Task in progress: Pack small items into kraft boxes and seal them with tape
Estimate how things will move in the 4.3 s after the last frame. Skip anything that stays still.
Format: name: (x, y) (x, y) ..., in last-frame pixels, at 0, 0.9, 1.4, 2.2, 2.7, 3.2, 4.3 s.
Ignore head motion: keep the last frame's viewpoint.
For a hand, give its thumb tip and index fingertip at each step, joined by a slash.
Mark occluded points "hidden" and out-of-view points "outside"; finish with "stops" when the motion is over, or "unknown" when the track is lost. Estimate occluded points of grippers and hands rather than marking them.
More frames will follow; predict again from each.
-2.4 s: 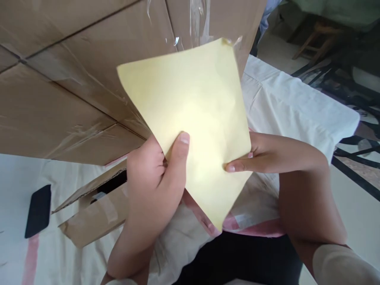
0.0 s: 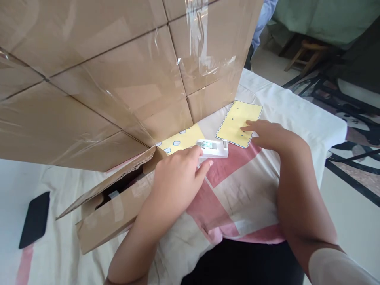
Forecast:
yellow sheet with blue-edged labels: (180, 141) (174, 144) (164, 145) (116, 172) (170, 158) (169, 180) (175, 199)
left hand: (206, 162)/(201, 163) (192, 194)/(188, 212) outside (165, 157)/(173, 145) (180, 153)/(183, 150) (167, 161)/(176, 157) (156, 152)/(165, 160)

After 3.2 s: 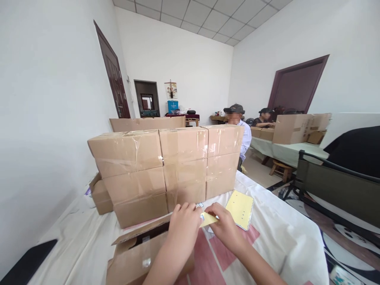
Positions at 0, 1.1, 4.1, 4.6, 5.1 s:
yellow sheet with blue-edged labels: (207, 219) (210, 228) (212, 205) (212, 211) (211, 208)
white label sticker with blue border: hidden hidden (210, 198) (200, 218) hidden
left hand: (198, 216)/(200, 217) (195, 208)/(195, 216) unknown
right hand: (212, 219)/(205, 218) (201, 221)/(201, 221) (209, 216)/(206, 218) (209, 207)/(216, 208) (220, 201)/(212, 202)

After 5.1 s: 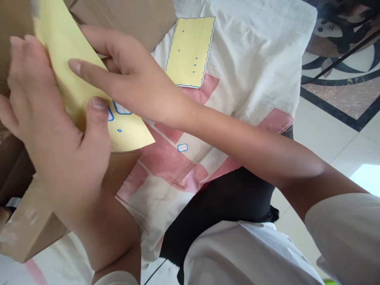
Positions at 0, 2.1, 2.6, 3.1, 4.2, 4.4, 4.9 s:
yellow sheet with blue-edged labels: (83, 83) (60, 77) (69, 76) (76, 56) (109, 87) (113, 91) (113, 91)
white label sticker with blue border: hidden hidden hidden (37, 104) hidden hidden (20, 142)
right hand: (68, 37)/(69, 62) (78, 86)/(82, 91) (82, 83)/(76, 83) (95, 80)/(99, 85) (96, 82)/(102, 96) (35, 116)/(86, 133) outside/(37, 132)

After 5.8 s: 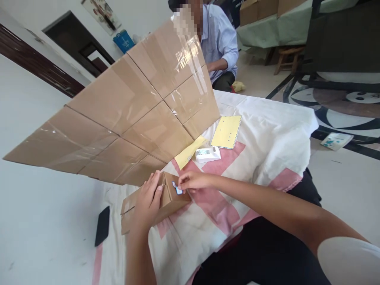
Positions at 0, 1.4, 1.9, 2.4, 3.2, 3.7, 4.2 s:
kraft box with tape remnants: (156, 199) (158, 187) (293, 99) (250, 85) (235, 88) stops
kraft box with tabbed flaps: (101, 177) (101, 177) (101, 177) (101, 177) (101, 177) (101, 177) (104, 169)
purple tissue pack: (87, 183) (87, 183) (87, 183) (87, 183) (87, 183) (97, 176) (101, 176)
white label sticker with blue border: (179, 190) (186, 209) (301, 121) (257, 98) (243, 95) stops
left hand: (160, 186)/(160, 172) (204, 203)/(193, 173) unknown
right hand: (176, 189)/(181, 190) (192, 220)/(179, 169) (298, 122)/(300, 108) (263, 103)/(266, 95) (264, 97)/(269, 97) (102, 197)/(95, 190) (107, 183)/(103, 169)

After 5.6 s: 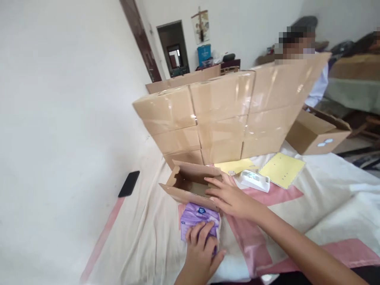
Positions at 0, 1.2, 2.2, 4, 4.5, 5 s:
kraft box with tabbed flaps: (193, 187) (240, 198) (222, 195) (216, 190) (202, 184) (202, 184)
purple tissue pack: (199, 222) (233, 176) (246, 202) hidden hidden hidden
left hand: (220, 247)/(216, 242) (216, 190)/(220, 155) (193, 187)/(195, 177) (219, 203)/(207, 183) (299, 203)/(295, 190) (284, 183)/(281, 173)
right hand: (211, 196)/(207, 194) (253, 202)/(257, 192) (247, 197)/(246, 187) (256, 176)/(253, 169) (289, 183)/(288, 182) (288, 177)/(286, 181)

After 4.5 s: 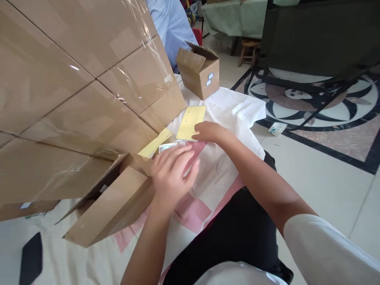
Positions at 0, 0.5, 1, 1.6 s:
left hand: (191, 160)/(187, 148) (193, 138)/(190, 130) (172, 149)/(173, 145) (167, 155)/(173, 145)
right hand: (195, 137)/(197, 135) (193, 131)/(195, 135) (179, 142)/(177, 140) (173, 146)/(180, 149)

